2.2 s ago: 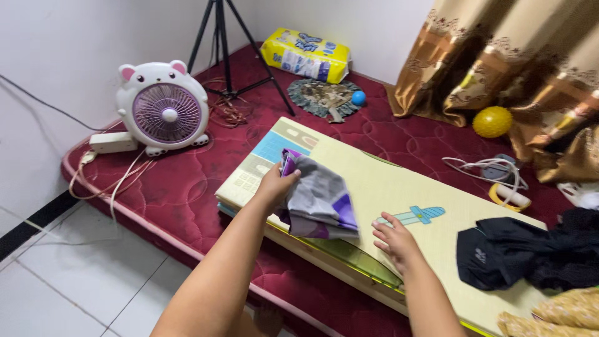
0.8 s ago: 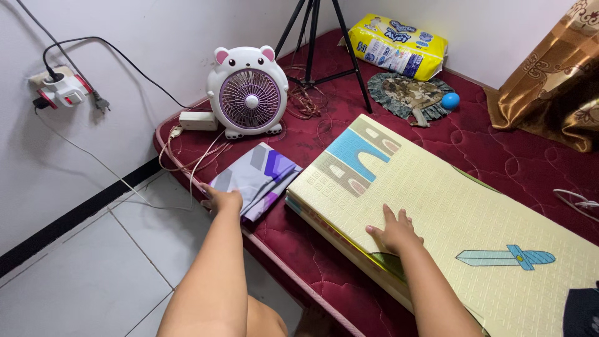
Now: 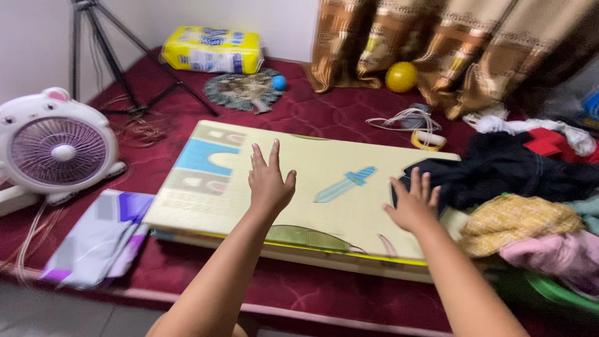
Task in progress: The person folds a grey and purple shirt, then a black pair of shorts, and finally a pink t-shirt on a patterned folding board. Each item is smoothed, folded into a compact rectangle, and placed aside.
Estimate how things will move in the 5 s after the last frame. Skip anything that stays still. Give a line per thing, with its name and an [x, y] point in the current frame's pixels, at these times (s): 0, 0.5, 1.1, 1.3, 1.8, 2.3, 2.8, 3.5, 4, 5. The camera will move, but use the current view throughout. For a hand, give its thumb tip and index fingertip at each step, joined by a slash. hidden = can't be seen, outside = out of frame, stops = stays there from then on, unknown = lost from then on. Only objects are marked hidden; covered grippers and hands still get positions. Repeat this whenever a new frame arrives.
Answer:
black shorts: [473, 182] [473, 182] [473, 182] [473, 182] [473, 182] [473, 182] [473, 182] [484, 156] [400, 185] [384, 204]
yellow floral garment: [515, 223] [546, 224] [554, 225] [588, 222] [554, 213] [524, 214] [508, 217] [518, 222] stops
left hand: [294, 173]/[275, 140] [385, 202]/[378, 166] [462, 226]/[457, 210] [486, 235]/[480, 219] [497, 243]/[486, 206] [478, 213]/[473, 209] [428, 241]/[416, 224] [457, 154]/[460, 122] [355, 171]/[339, 140] [366, 188]/[350, 149]
right hand: [384, 207]/[393, 177] [502, 214]/[534, 194] [545, 223]/[571, 214] [537, 219]/[558, 211] [529, 217]/[538, 206] [508, 198]/[522, 186] [495, 191]/[514, 176] [440, 186]/[474, 157] [411, 155]/[403, 150] [368, 170]/[371, 152]

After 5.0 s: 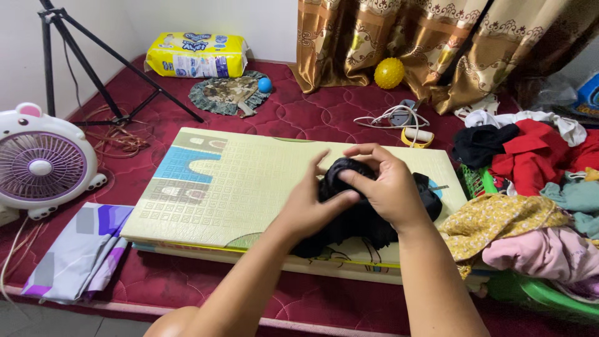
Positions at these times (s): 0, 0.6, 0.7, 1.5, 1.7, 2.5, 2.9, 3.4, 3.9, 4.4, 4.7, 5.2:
black shorts: [360, 211] [351, 203] [342, 206] [349, 202] [341, 211] [331, 203] [331, 196] [338, 190] [340, 191] [324, 194] [308, 214] [323, 203]
left hand: [343, 193]/[325, 153] [303, 167]/[323, 168] [300, 159]/[324, 160] [304, 171]/[310, 166] [313, 166]/[321, 161] [296, 154]/[324, 164] [285, 163]/[287, 161] [275, 149]/[264, 125] [294, 188]/[288, 149] [254, 160]/[257, 155] [280, 164]/[292, 169] [278, 175]/[279, 163]
right hand: [342, 176]/[344, 156] [379, 175]/[382, 144] [354, 187]/[361, 141] [358, 189]/[365, 162] [353, 199]/[349, 188] [361, 154]/[355, 161] [399, 141]/[394, 137] [404, 149]/[420, 131] [368, 147]/[360, 139] [421, 143]/[423, 128] [329, 184]/[331, 150] [365, 159]/[363, 138]

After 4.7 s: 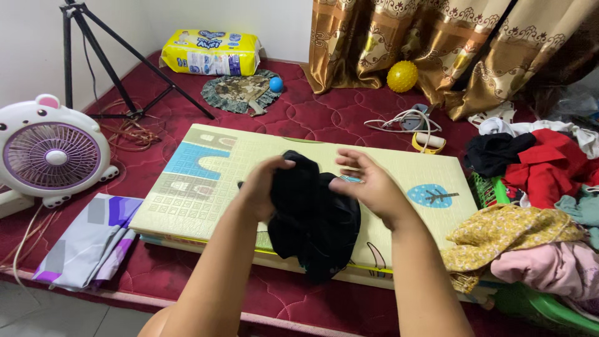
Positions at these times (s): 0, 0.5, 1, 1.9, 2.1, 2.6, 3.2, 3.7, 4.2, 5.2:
black shorts: [314, 215] [329, 205] [314, 215] [331, 230] [331, 227] [328, 204] [334, 199] [324, 224] [346, 206] [331, 207]
left hand: [288, 165]/[300, 170] [285, 175]/[287, 163] [291, 144]/[320, 147] [329, 184]/[321, 178] [337, 188]/[329, 177] [298, 131]/[299, 120] [286, 139]/[284, 142] [337, 168]/[336, 150] [329, 179]/[335, 179] [280, 140]/[297, 137]
right hand: [336, 186]/[339, 153] [373, 163]/[372, 142] [316, 208]/[309, 191] [362, 158]/[358, 158] [346, 161]/[343, 159] [376, 175]/[368, 157] [437, 148]/[426, 141] [345, 181]/[345, 184] [383, 141]/[374, 139] [396, 142]/[391, 138]

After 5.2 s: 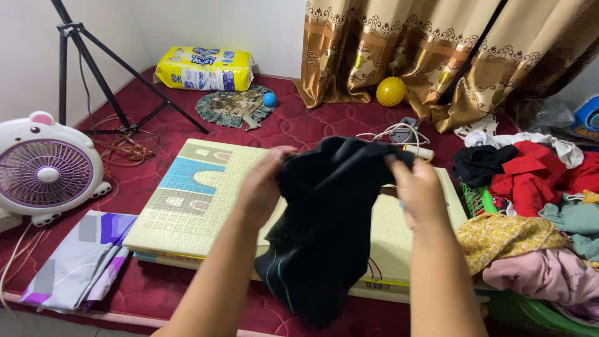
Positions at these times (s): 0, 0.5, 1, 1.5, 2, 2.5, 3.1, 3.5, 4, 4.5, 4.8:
black shorts: [328, 220] [314, 232] [341, 206] [314, 226] [338, 209] [336, 230] [372, 165] [352, 191] [339, 221] [330, 232] [324, 228]
left hand: [277, 154]/[294, 151] [338, 188]/[347, 144] [230, 161]/[216, 130] [200, 159]/[199, 145] [208, 168]/[194, 141] [256, 170]/[256, 164] [262, 110]/[263, 99] [225, 132]/[233, 114] [235, 160]/[234, 150] [231, 153]/[229, 149] [233, 156]/[230, 147]
right hand: [389, 155]/[384, 152] [325, 210]/[332, 183] [428, 165]/[435, 153] [406, 215]/[387, 207] [435, 163]/[442, 158] [429, 183]/[436, 178] [480, 157]/[493, 154] [487, 168]/[478, 157] [461, 167]/[467, 150] [438, 197]/[419, 188] [418, 192]/[426, 183]

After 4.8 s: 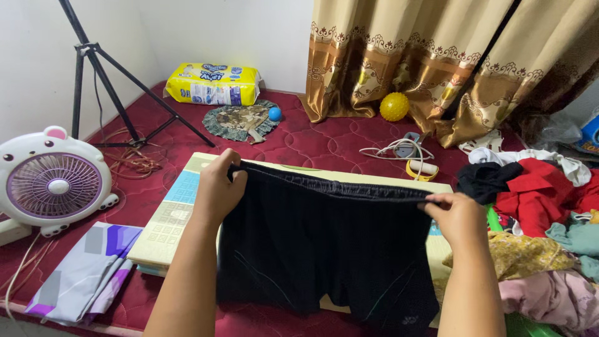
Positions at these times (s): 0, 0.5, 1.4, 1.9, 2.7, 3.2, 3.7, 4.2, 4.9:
black shorts: [328, 243] [330, 250] [311, 257] [305, 252] [292, 251] [300, 257] [297, 258] [297, 252] [281, 247]
left hand: [239, 171]/[236, 162] [218, 169]/[220, 167] [310, 198]/[320, 166] [297, 190]/[307, 163] [281, 183]/[293, 157] [302, 194]/[316, 166] [308, 200]/[324, 173] [277, 181]/[287, 158] [255, 166]/[259, 148]
right hand: [422, 208]/[430, 199] [437, 185]/[426, 183] [322, 236]/[328, 201] [346, 248]/[349, 217] [324, 246]/[323, 217] [331, 231]/[334, 220] [329, 256]/[324, 248] [349, 233]/[330, 205] [328, 241]/[323, 224]

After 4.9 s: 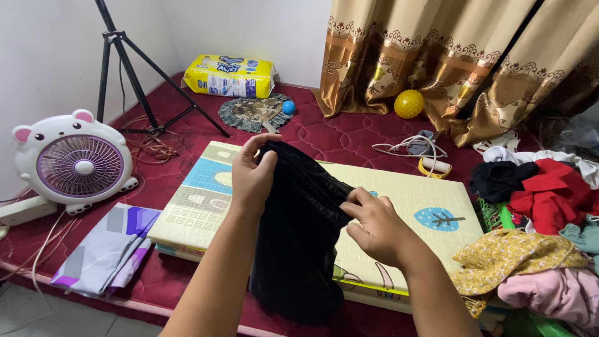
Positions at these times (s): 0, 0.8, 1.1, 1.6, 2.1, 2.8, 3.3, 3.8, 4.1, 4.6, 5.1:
black shorts: [298, 232] [296, 232] [292, 234] [308, 236] [375, 228] [322, 191] [326, 196] [318, 208] stops
left hand: [276, 153]/[280, 136] [274, 153]/[277, 139] [267, 152]/[272, 136] [303, 168]/[310, 149] [351, 158]/[362, 131] [259, 187]/[245, 196] [278, 207]/[266, 209] [260, 213]/[245, 209] [255, 222]/[243, 211] [260, 200]/[245, 195] [282, 217]/[270, 192]
right hand: [344, 229]/[339, 213] [330, 227]/[323, 205] [329, 240]/[330, 209] [336, 244]/[351, 208] [450, 176]/[468, 158] [328, 225]/[324, 205] [377, 243]/[385, 214] [380, 242]/[393, 240] [379, 235]/[395, 229] [380, 225]/[392, 222] [370, 241]/[373, 213]

